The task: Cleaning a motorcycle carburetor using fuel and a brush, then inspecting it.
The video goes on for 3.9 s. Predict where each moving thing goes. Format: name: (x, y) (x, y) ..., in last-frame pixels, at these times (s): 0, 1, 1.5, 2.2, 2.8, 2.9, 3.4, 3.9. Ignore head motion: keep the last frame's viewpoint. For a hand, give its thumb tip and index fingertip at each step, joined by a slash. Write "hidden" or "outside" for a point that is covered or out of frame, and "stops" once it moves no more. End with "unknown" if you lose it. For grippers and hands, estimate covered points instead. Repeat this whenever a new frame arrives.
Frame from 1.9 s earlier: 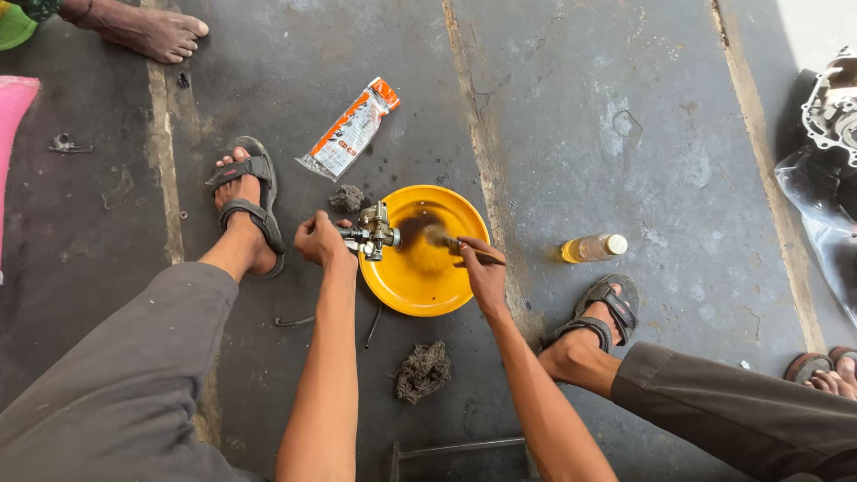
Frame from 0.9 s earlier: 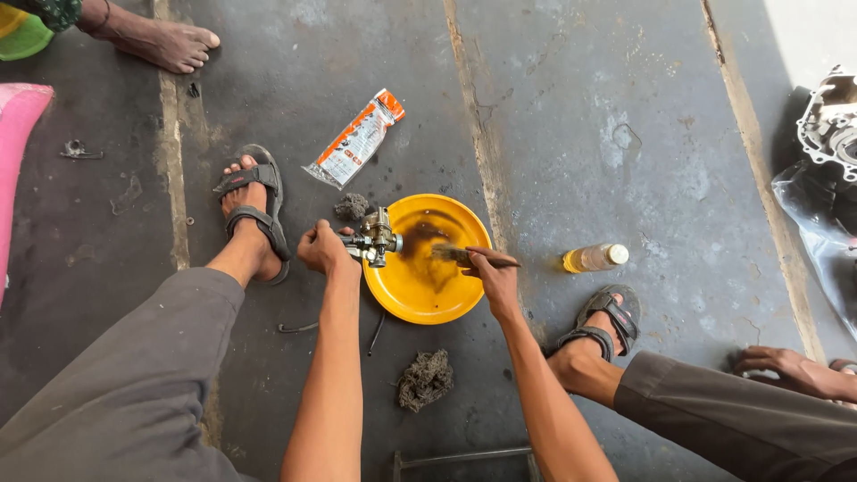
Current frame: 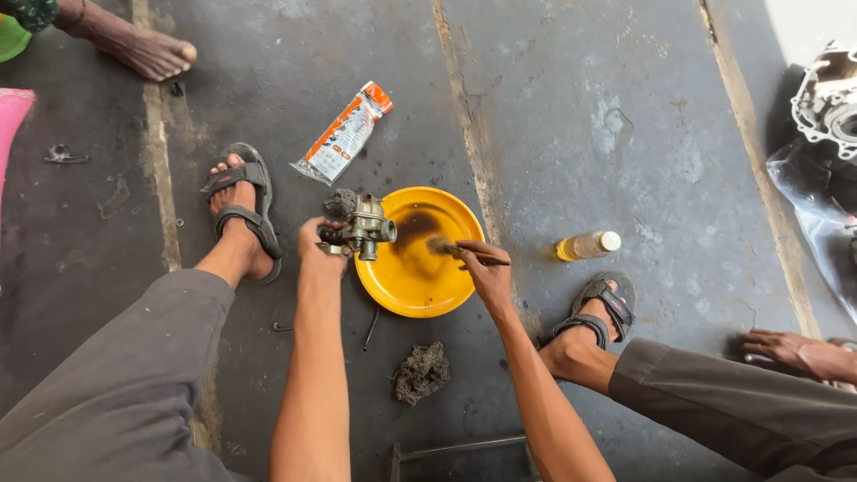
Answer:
metal motorcycle carburetor: (366, 228) (367, 225) (362, 226) (365, 235) (375, 238) (374, 243) (390, 244) (393, 246)
wooden-handled brush: (466, 252) (450, 238) (441, 238) (450, 247) (442, 234) (431, 238) (411, 245) (440, 217)
left hand: (325, 218)/(329, 222) (321, 193)/(322, 201) (316, 203)/(320, 210) (320, 198)/(320, 205) (337, 199)/(337, 204) (347, 201)/(346, 206) (376, 222)/(368, 222) (369, 229)/(359, 228)
right hand: (466, 249)/(459, 241) (442, 240)/(429, 230) (431, 245)/(421, 232) (446, 243)/(438, 234) (438, 235)/(433, 226) (429, 241)/(423, 228) (408, 254)/(403, 242) (436, 215)/(437, 212)

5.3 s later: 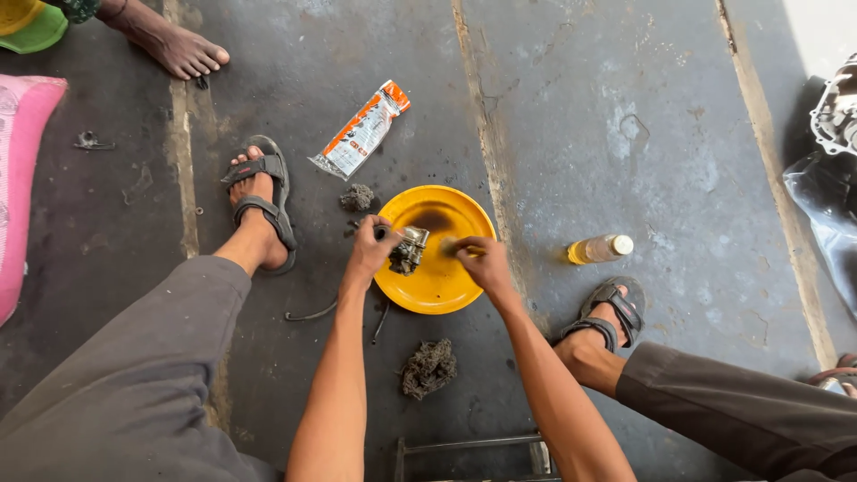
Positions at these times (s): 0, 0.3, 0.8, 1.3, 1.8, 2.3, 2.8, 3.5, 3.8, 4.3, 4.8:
metal motorcycle carburetor: (406, 249) (413, 253) (411, 245) (415, 253) (418, 255) (413, 247) (411, 247) (414, 231) stops
wooden-handled brush: (463, 249) (472, 252) (471, 230) (436, 236) (435, 241) (470, 251) (435, 246) (457, 261) (444, 260) (421, 250) (467, 237)
left hand: (316, 263)/(305, 260) (315, 284)/(302, 280) (321, 300)/(307, 295) (324, 306)/(307, 302) (326, 303)/(306, 302) (401, 218)/(372, 225) (406, 214)/(378, 224) (378, 218)/(385, 248) (380, 210)/(390, 244) (380, 215)/(374, 241) (372, 222)/(371, 247)
right hand: (461, 249)/(456, 242) (466, 247)/(463, 241) (462, 230)/(461, 218) (431, 246)/(423, 230) (438, 250)/(431, 237) (463, 251)/(458, 240) (425, 251)/(427, 236) (452, 262)/(451, 249) (438, 256)/(437, 246) (421, 267)/(418, 247) (460, 239)/(463, 227)

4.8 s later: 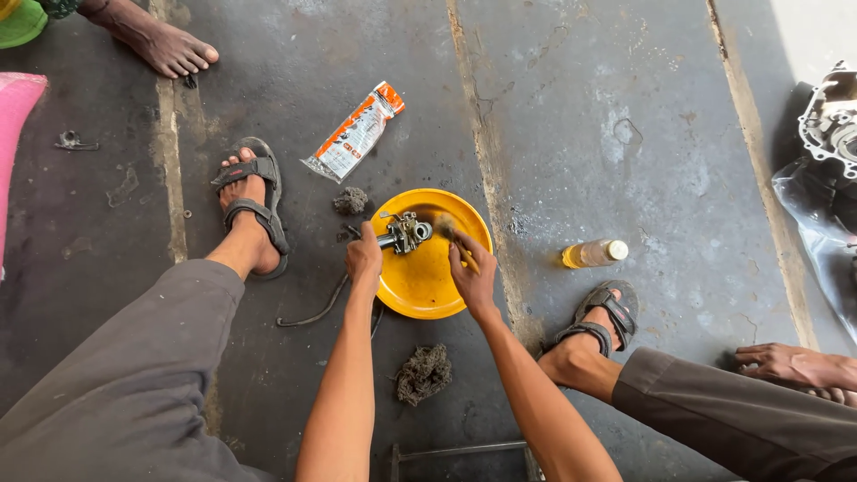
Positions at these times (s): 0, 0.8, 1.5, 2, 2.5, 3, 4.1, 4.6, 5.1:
metal motorcycle carburetor: (404, 233) (400, 231) (405, 189) (399, 217) (403, 217) (394, 208) (402, 206) (403, 207) (398, 227)
wooden-handled brush: (458, 244) (404, 246) (430, 217) (445, 220) (458, 235) (441, 212) (444, 214) (467, 212) (442, 235)
left hand: (364, 229)/(362, 254) (321, 299)/(325, 318) (284, 248)/(295, 267) outside/(220, 5) (246, 181)/(264, 204) (270, 198)/(286, 218) (359, 160)/(371, 178) (364, 218)/(378, 230) (378, 135)/(394, 151)
right hand: (452, 246)/(454, 234) (393, 258)/(391, 241) (431, 238)/(426, 216) (444, 220)/(446, 209) (451, 238)/(451, 229) (439, 212)/(436, 201) (438, 220)/(436, 209) (459, 214)/(458, 203) (439, 240)/(437, 230)

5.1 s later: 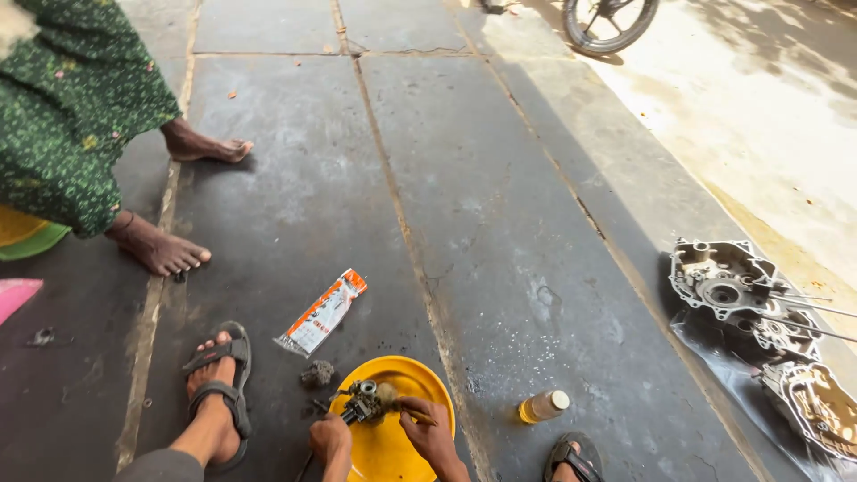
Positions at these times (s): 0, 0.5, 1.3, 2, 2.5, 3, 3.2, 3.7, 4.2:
metal motorcycle carburetor: (363, 403) (367, 404) (371, 406) (359, 390) (361, 394) (362, 398) (354, 399) (358, 388) (355, 387)
wooden-handled brush: (406, 407) (410, 404) (437, 402) (405, 392) (423, 389) (412, 398) (421, 401) (387, 405) (417, 407)
left hand: (347, 319)/(360, 332) (272, 381)/(292, 390) outside outside unknown
right hand: (403, 413)/(401, 403) (407, 412)/(403, 402) (429, 403)/(426, 393) (403, 399)/(399, 385) (413, 389)/(411, 382) (402, 396)/(403, 389) (409, 398)/(408, 391) (385, 407)/(385, 394) (408, 407)/(408, 396)

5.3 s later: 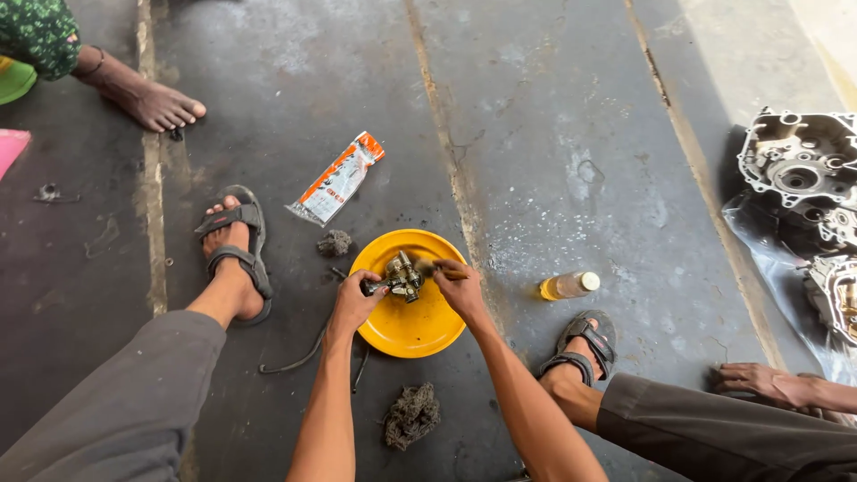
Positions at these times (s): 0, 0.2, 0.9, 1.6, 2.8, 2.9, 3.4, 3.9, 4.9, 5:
metal motorcycle carburetor: (403, 276) (402, 278) (386, 266) (415, 275) (419, 296) (416, 298) (420, 325) (421, 333) (416, 314) (417, 312)
wooden-handled brush: (442, 270) (447, 268) (453, 315) stops
clear plastic bottle of yellow fuel: (569, 285) (569, 285) (569, 285) (579, 282) hidden hidden hidden hidden outside outside
left hand: (385, 289)/(376, 280) (385, 291)/(376, 282) (384, 263)/(366, 257) (411, 272)/(399, 253) (412, 275)/(407, 252) (406, 276)/(400, 256) (400, 311)/(415, 295) (413, 302)/(429, 281) (380, 263)/(387, 256) (377, 261)/(384, 255)
right hand: (441, 268)/(441, 258) (439, 267)/(436, 258) (485, 330)/(482, 332) (582, 265)/(552, 262) (652, 354)/(665, 262) (648, 372)/(668, 274) (635, 389)/(661, 292) (613, 407)/(654, 314) (604, 425)/(638, 344) (598, 426)/(627, 345)

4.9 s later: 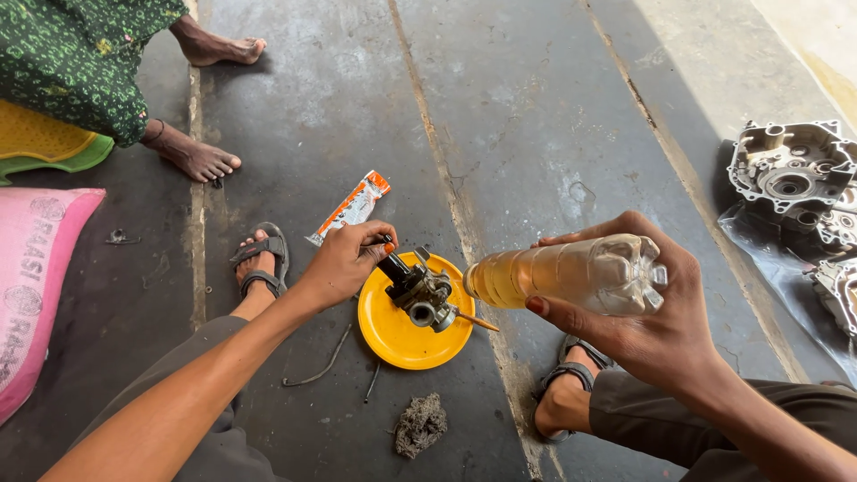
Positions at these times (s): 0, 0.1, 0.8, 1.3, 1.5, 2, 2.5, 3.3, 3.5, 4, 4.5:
clear plastic bottle of yellow fuel: (565, 276) (561, 281) (545, 296) (540, 303) (537, 301) (531, 302) (524, 307) (519, 299) (520, 297) (521, 305) (529, 283)
left hand: (389, 248)/(394, 244) (386, 247)/(392, 243) (373, 249)/(376, 246) (376, 248)/(378, 245) (376, 248)/(377, 243) (373, 252)/(374, 255) (372, 250)/(375, 256) (383, 253)/(384, 256) (394, 262)/(389, 254) (405, 293)/(410, 280) (387, 300)/(412, 287)
right hand: (537, 311)/(560, 253) (535, 315)/(553, 257) (520, 326)/(535, 272) (516, 329)/(532, 283) (511, 331)/(528, 277) (512, 332)/(526, 278) (506, 336)/(517, 286) (504, 338)/(513, 271) (507, 334)/(517, 271) (507, 338)/(524, 284) (514, 319)/(526, 252)

